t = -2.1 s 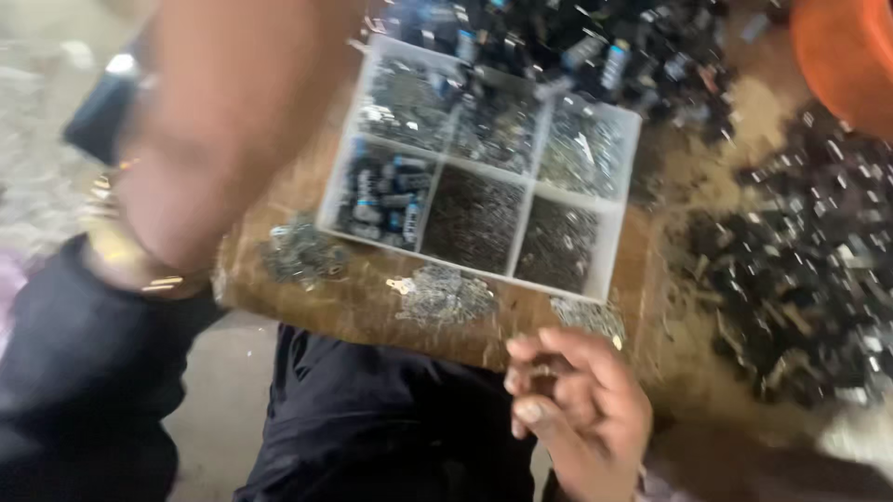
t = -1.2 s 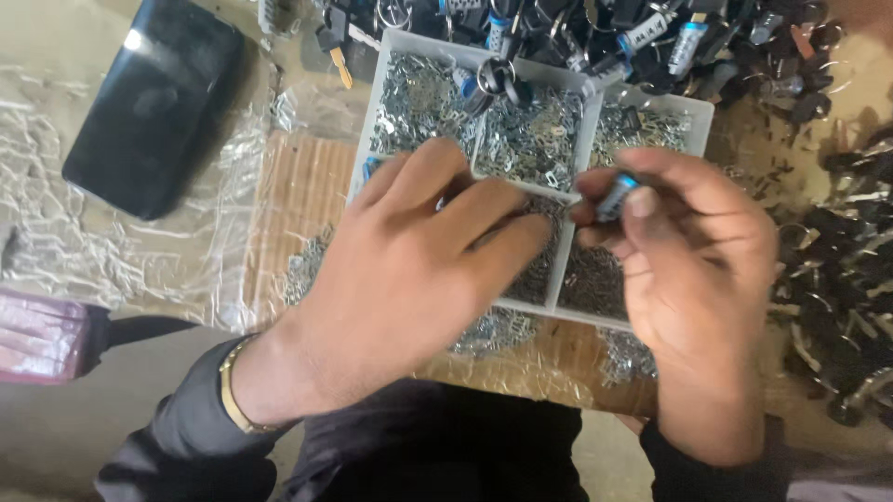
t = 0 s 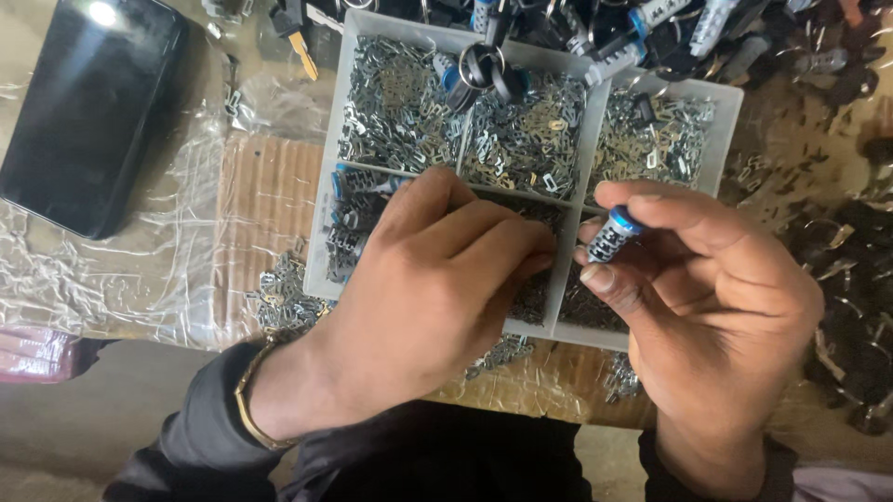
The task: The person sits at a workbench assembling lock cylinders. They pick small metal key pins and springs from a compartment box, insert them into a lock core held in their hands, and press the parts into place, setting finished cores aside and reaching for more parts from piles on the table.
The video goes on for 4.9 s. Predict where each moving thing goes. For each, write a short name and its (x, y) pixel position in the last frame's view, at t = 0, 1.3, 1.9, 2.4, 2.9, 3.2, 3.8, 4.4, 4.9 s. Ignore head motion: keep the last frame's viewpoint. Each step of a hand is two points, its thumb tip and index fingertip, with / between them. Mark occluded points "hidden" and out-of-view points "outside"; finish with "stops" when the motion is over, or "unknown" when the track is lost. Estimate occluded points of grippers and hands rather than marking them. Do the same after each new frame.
grey lock core with blue cap: (613, 236) (588, 266) (596, 251) (597, 256) (592, 261) (582, 260) (605, 236) (590, 273) (589, 276)
left hand: (550, 262)/(551, 234) (551, 282)/(542, 258) (545, 265)/(530, 239) (549, 279)/(551, 251) (554, 275)/(555, 245) (556, 274)/(556, 249) (554, 254)/(545, 235) (562, 280)/(556, 257) (559, 281)/(543, 254)
right hand: (595, 265)/(639, 201) (583, 280)/(614, 235) (577, 262)/(602, 205) (586, 271)/(620, 219) (586, 271)/(615, 230) (594, 279)/(609, 249) (591, 270)/(629, 211) (590, 282)/(619, 240) (580, 281)/(603, 242)

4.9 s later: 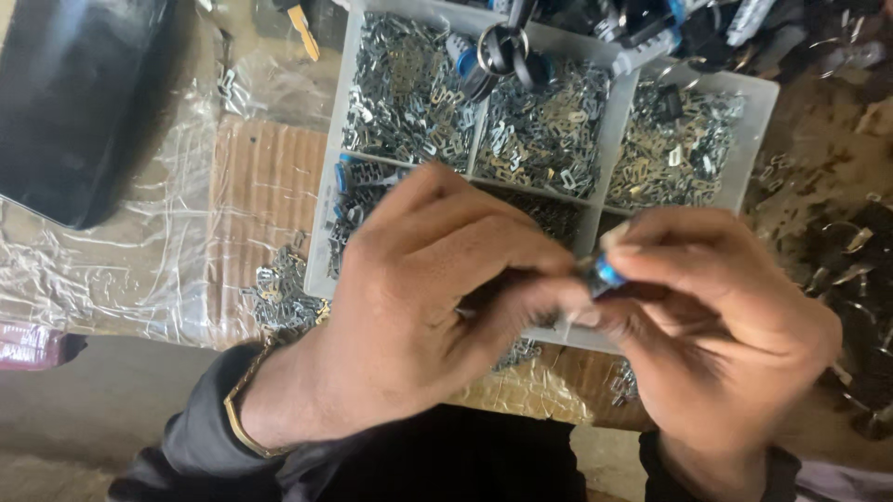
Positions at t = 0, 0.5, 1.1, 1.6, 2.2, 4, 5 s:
grey lock core with blue cap: (601, 276) (625, 241) (625, 263) (568, 299) (611, 452) (754, 466) (589, 491)
left hand: (574, 283)/(558, 255) (536, 274)/(533, 252) (571, 278)/(578, 254) (482, 329)/(479, 293) (813, 333)/outside (224, 371)/(222, 375) (503, 470)/(542, 440)
right hand: (591, 281)/(618, 241) (608, 267)/(655, 205) (619, 274)/(657, 225) (574, 305)/(607, 265) (594, 474)/(637, 456) (717, 490)/(809, 464) outside/(611, 475)

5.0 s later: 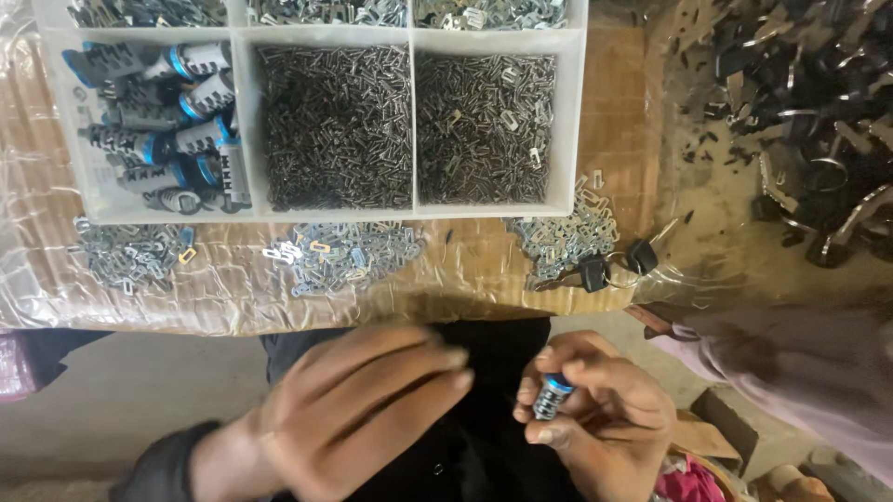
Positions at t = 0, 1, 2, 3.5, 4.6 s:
grey lock core with blue cap: (551, 396) (521, 387) (434, 378) (429, 434) (443, 394)
left hand: (436, 389)/(462, 347) (378, 332)/(380, 314) (298, 334)/(262, 282) (396, 449)/(383, 401) (319, 349)/(290, 285)
right hand: (529, 428)/(568, 374) (523, 376)/(530, 341) (432, 402)/(439, 353) (439, 433)/(438, 401) (450, 411)/(444, 362)

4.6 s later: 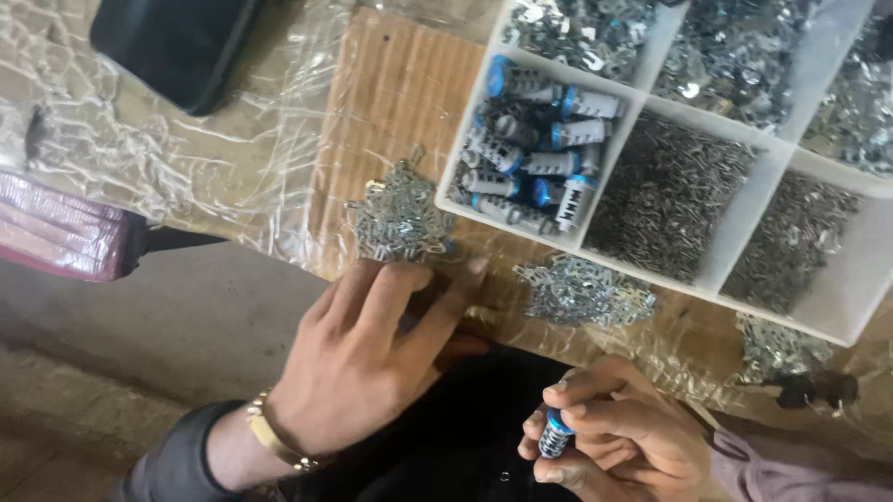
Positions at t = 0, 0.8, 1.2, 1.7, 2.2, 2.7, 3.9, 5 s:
grey lock core with blue cap: (555, 434) (664, 447) (581, 435) (578, 440) (594, 429) (621, 437) (676, 488) (582, 423)
left hand: (458, 350)/(467, 286) (432, 372)/(434, 355) (411, 287)/(414, 256) (405, 295)/(419, 266) (457, 412)/(474, 399) (585, 465)/(620, 453) (621, 392)/(672, 372) (553, 457)/(590, 450)
right hand: (551, 451)/(572, 406) (652, 445)/(683, 392) (573, 462)/(605, 425) (565, 460)/(598, 428) (579, 448)/(615, 408) (613, 469)/(638, 430) outside/(694, 476) (579, 459)/(601, 420)

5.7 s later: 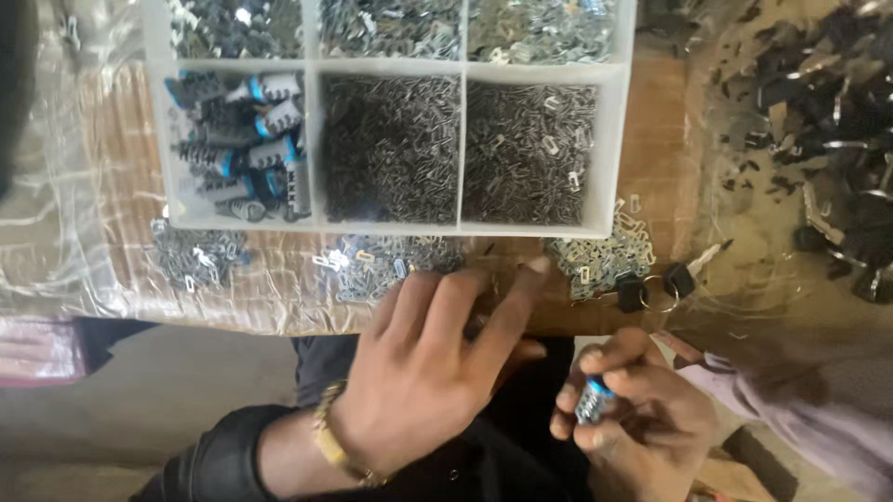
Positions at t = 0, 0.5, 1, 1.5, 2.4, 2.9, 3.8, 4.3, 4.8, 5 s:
grey lock core with blue cap: (593, 399) (535, 375) (633, 368) (717, 361) hidden hidden hidden hidden hidden hidden
pair of black-headed keys on a ring: (654, 289) (654, 289) (654, 289) (674, 370) hidden hidden hidden hidden hidden hidden
grey lock core with blue cap: hidden hidden hidden hidden hidden (390, 207) (513, 147) (523, 167) (503, 180) (488, 175)
left hand: (513, 342)/(517, 294) (460, 391)/(451, 386) (487, 438)/(487, 392) (619, 364)/(626, 316) (328, 394)/(351, 375) (375, 236)/(332, 191) (444, 158)/(438, 104) (444, 173)/(433, 132) (440, 199)/(425, 149) (456, 184)/(419, 124)
right hand: (593, 434)/(626, 384) (537, 414)/(557, 362) (487, 415)/(493, 391) (715, 347)/(711, 341) (522, 360)/(523, 307) (488, 165)/(477, 85) (515, 173)/(540, 96) (524, 177)/(543, 127) (504, 189)/(526, 159) (494, 167)/(503, 137)

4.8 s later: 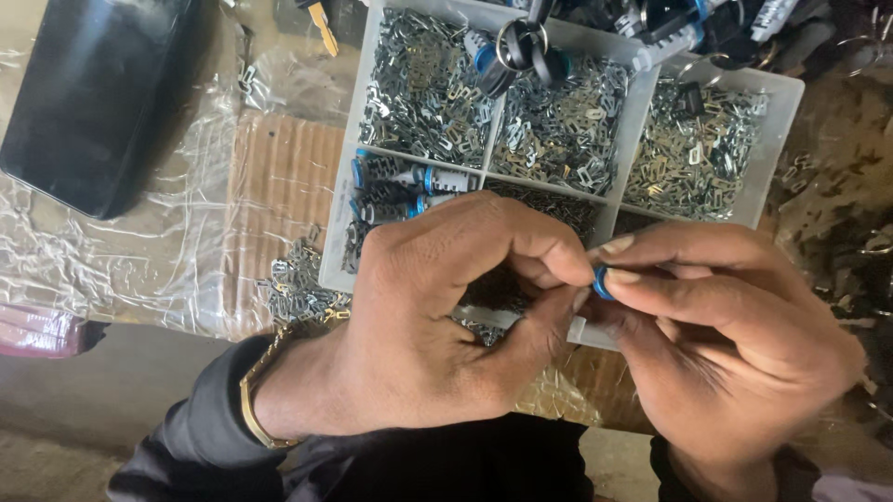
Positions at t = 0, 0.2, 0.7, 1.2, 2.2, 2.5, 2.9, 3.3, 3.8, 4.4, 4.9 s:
grey lock core with blue cap: (599, 283) (593, 280) (635, 244) (621, 266) (631, 254) (625, 273) (650, 239) (644, 243) (632, 273) (649, 252) (638, 265)
left hand: (557, 299)/(568, 264) (582, 294)/(574, 247) (577, 273)/(577, 246) (575, 280)/(567, 249) (598, 277)/(586, 250) (594, 289)/(577, 265) (562, 248)/(553, 234) (571, 257)/(567, 233) (584, 296)/(570, 255) (572, 272)/(585, 245) (579, 289)/(596, 256)
right hand: (595, 288)/(630, 274) (594, 270)/(619, 255) (620, 270)/(671, 207) (622, 285)/(663, 238) (619, 270)/(660, 223) (615, 285)/(656, 261) (623, 264)/(693, 207) (624, 270)/(687, 215) (619, 285)/(663, 242) (631, 275)/(700, 232) (632, 284)/(673, 243)

